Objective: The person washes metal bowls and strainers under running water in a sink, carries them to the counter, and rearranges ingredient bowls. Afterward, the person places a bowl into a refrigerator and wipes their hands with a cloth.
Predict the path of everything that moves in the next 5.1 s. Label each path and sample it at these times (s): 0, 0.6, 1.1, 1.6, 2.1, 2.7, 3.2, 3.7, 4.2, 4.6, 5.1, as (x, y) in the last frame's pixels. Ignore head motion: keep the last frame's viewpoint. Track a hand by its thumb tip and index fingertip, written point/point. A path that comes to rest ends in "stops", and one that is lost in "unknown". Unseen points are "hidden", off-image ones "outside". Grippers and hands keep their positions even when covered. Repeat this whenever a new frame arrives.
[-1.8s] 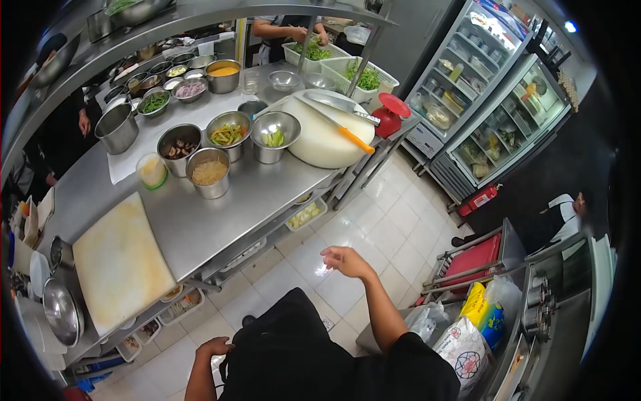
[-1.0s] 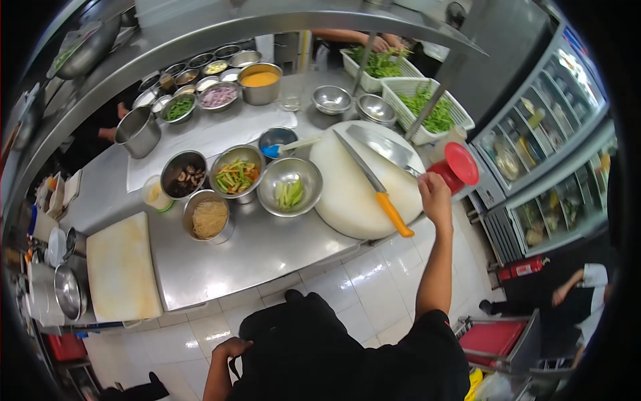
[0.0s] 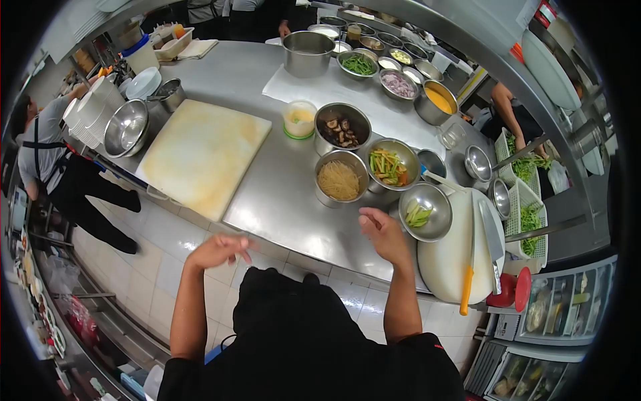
plastic tub with yellow contents and green base: (299, 119) (299, 119) (296, 118) (234, 89) (212, 85) (187, 81) stops
steel pot of mushrooms: (342, 130) (342, 130) (342, 130) (342, 130) (342, 130) (337, 126) (244, 79) (214, 73) (208, 70) stops
steel pot of tan shreds: (340, 178) (340, 178) (340, 178) (340, 178) (340, 178) (342, 179) (322, 156) (261, 92) (239, 79) stops
left hand: (247, 245)/(255, 252) (291, 97)/(283, 101) (287, 97)/(286, 112) (221, 87)/(218, 82) (208, 72)/(211, 75) (315, 110)/(310, 118) (227, 77)/(226, 88) (201, 76)/(204, 82) (190, 78)/(191, 81) (296, 123)/(299, 127) (376, 157)/(371, 160)
right hand: (364, 221)/(363, 214) (293, 136)/(296, 142) (300, 123)/(301, 122) (240, 80)/(240, 83) (220, 83)/(219, 89) (359, 191)/(365, 198) (330, 169)/(336, 172) (264, 92)/(268, 93) (241, 84)/(243, 87) (320, 199)/(316, 198) (439, 230)/(426, 230)

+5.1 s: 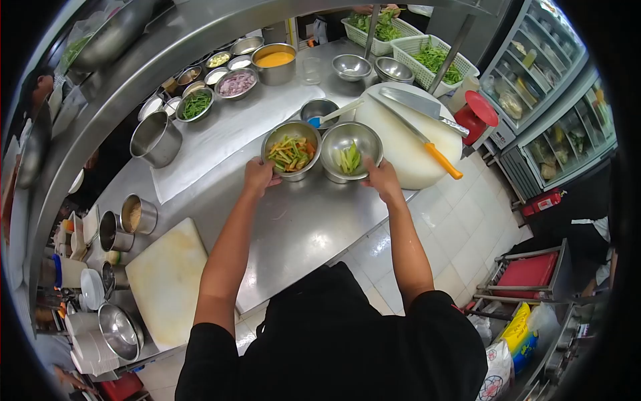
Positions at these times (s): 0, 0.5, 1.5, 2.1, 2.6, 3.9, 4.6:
steel bowl of mixed vegetable strips: (291, 149) (260, 146) (262, 167) (150, 281) (142, 333) (145, 328) (145, 328)
steel bowl of pale green slices: (351, 151) (357, 144) (349, 154) (327, 169) (156, 255) (134, 276) (134, 276)
small steel cup with dark contents: (337, 176) (337, 176) (337, 177) (318, 192) hidden (156, 276) (156, 276)
steel cup with blue basting brush: (319, 115) (319, 115) (319, 115) (319, 115) (319, 115) (319, 119) (374, 118)
left hand: (274, 158)/(274, 164) (241, 157)/(244, 166) (246, 182)/(250, 184) (152, 300)/(158, 301) (154, 348)/(155, 342) (211, 296)/(216, 300) (253, 290)/(257, 294)
right hand: (373, 153)/(365, 161) (379, 155)/(374, 157) (361, 168)/(359, 163) (343, 179)/(344, 181) (170, 249)/(173, 248) (330, 119)/(330, 132) (394, 117)/(396, 128)

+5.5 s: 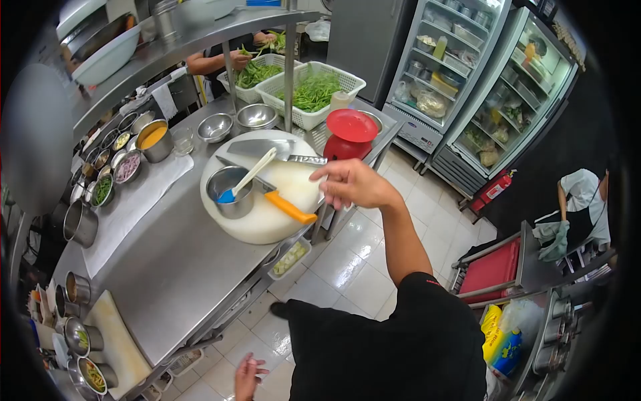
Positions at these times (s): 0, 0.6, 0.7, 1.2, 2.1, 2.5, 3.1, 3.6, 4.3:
steel bowl of chopped meat: (370, 121) (370, 121) (370, 121) (369, 117) (422, 104) (407, 99) (416, 102) (414, 91) (404, 82)
gray steel refrigerator door: (361, 45) (361, 45) (361, 45) (361, 45) (361, 45) (361, 45) (361, 45) (382, 27) (373, 15)
left hand: (251, 360)/(252, 354) (331, 304)/(326, 307) (338, 295)/(332, 300) (363, 296)/(356, 301) (432, 159)/(428, 163) (421, 78)/(422, 84) (396, 8)/(391, 8) (398, 4)/(393, 8) outside/(381, 4)
right hand: (324, 187)/(314, 182) (390, 88)/(388, 89) (375, 95)/(374, 96) (367, 114)/(367, 115) (420, 104)/(418, 104) (409, 101)/(408, 102) (421, 103)/(424, 107) (421, 94)/(422, 98) (412, 86)/(413, 91)

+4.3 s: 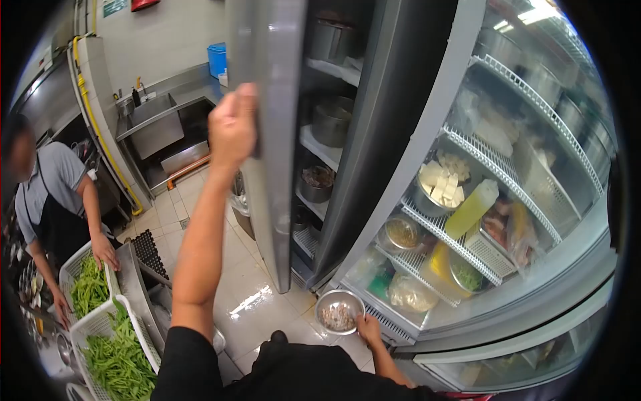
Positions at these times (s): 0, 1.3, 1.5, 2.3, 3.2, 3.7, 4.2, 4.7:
steel bowl of chopped meat: (340, 312) (284, 144) (286, 145) hidden hidden hidden hidden hidden
gray steel refrigerator door: (262, 135) (162, 134) (161, 133) (262, 110) (243, 302) (243, 302) (243, 302) hidden
left hand: (248, 87)/(249, 108) (97, 160)/(103, 155) (98, 163)/(104, 158) (244, 114)/(248, 119) outside outside outside unknown
right hand: (358, 314)/(359, 320) (292, 152)/(291, 157) (294, 151)/(292, 159) (273, 270)/(280, 267) (226, 393)/(225, 391) outside outside unknown

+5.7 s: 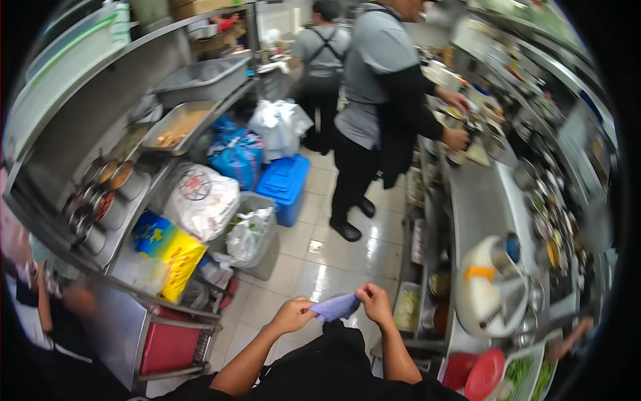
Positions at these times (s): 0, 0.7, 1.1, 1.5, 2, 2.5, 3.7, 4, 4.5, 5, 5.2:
purple cloth: (335, 307) (314, 189) (308, 177) (295, 182) (311, 195) (344, 160) (273, 143) (264, 155) (254, 144) (203, 82) (218, 107)
left hand: (315, 311)/(315, 309) (326, 213)/(323, 211) (330, 192)/(329, 190) (306, 188)/(300, 188) (278, 228)/(275, 241) (311, 201)/(308, 189) (284, 151)/(280, 158) (271, 169)/(269, 177) (244, 166)/(251, 171) (209, 130)/(222, 108) (219, 139)/(223, 135)
right hand: (359, 292)/(360, 294) (344, 224)/(344, 218) (334, 213)/(336, 204) (336, 204)/(339, 206) (339, 202)/(335, 205) (370, 181)/(358, 182) (288, 152)/(278, 161) (274, 184)/(266, 180) (263, 163)/(259, 168) (230, 117)/(220, 118) (230, 139)/(223, 142)

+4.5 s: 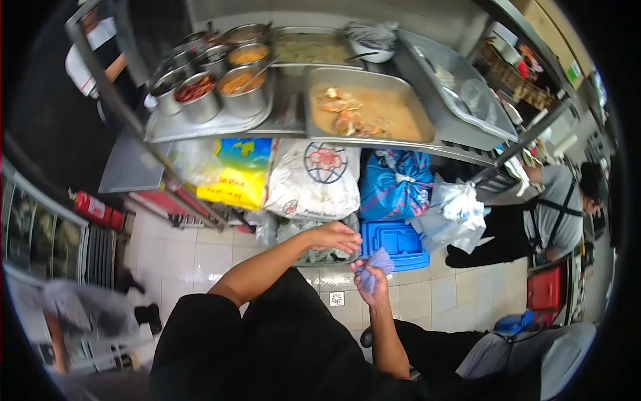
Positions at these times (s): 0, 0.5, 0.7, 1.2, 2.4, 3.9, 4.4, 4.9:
purple cloth: (376, 270) (391, 195) (376, 209) (340, 222) (377, 217) hidden (358, 232) (378, 206)
left hand: (357, 241)/(357, 249) (367, 182)/(419, 177) (378, 188)/(389, 186) (354, 220)/(355, 220) (380, 189)/(401, 210) (334, 209)/(328, 213) (353, 206)/(348, 218) (384, 188)/(399, 194)
right hand: (371, 267)/(365, 260) (407, 207)/(393, 195) (383, 208)/(371, 202) (335, 221)/(330, 226) (387, 218)/(376, 209) (326, 225)/(341, 220) (355, 228)/(348, 226) (387, 214)/(378, 207)

